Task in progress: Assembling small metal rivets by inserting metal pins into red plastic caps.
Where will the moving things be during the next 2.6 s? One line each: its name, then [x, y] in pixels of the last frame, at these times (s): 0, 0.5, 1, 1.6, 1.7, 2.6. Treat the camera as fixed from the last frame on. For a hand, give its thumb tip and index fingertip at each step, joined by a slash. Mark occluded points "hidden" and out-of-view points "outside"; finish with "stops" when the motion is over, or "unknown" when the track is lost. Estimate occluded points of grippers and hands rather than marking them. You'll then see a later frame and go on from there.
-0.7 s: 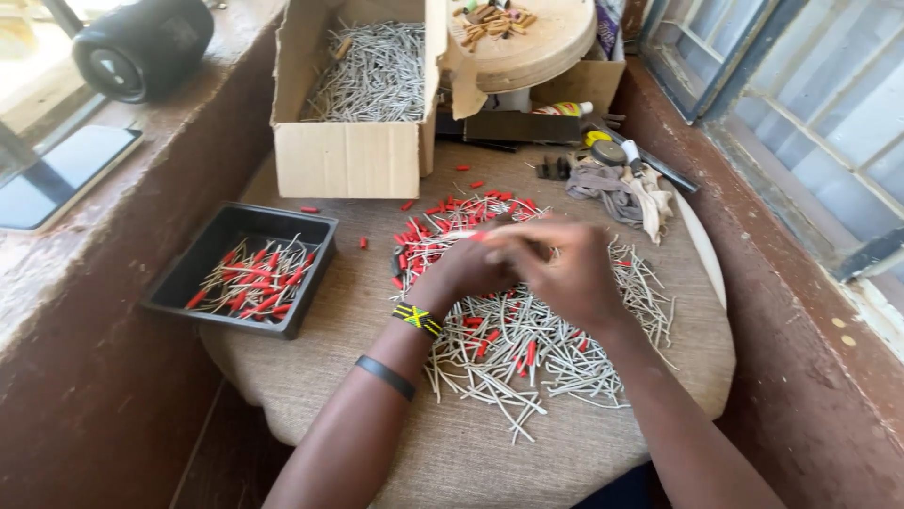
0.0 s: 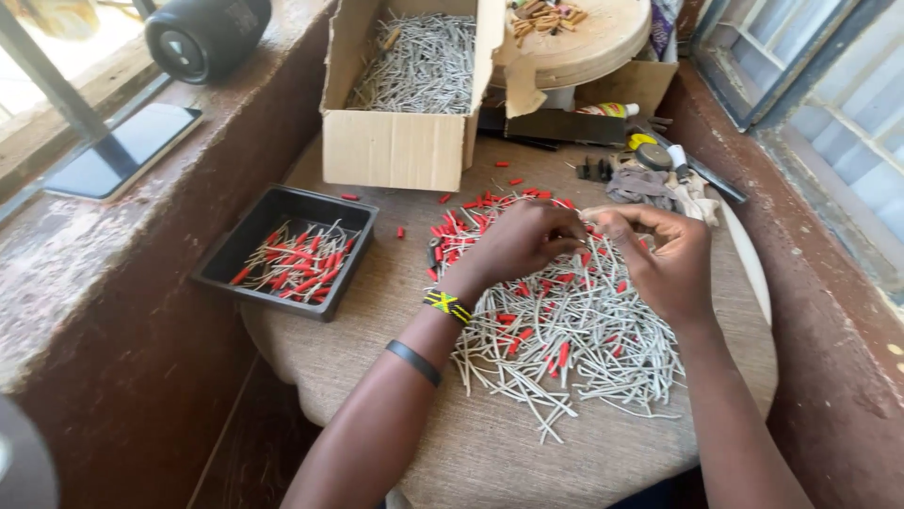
thin grey metal pin: hidden [587, 242] [606, 231] [649, 216] [650, 216] [614, 233]
left hand: [581, 249]/[580, 243] [598, 232]/[603, 220] [601, 228]/[585, 220] [553, 240]/[558, 240] [555, 244]/[559, 241] [601, 235]/[610, 228]
right hand: [606, 218]/[598, 216] [604, 242]/[594, 228] [612, 239]/[608, 232] [650, 230]/[634, 214] [650, 230]/[630, 216] [622, 236]/[626, 226]

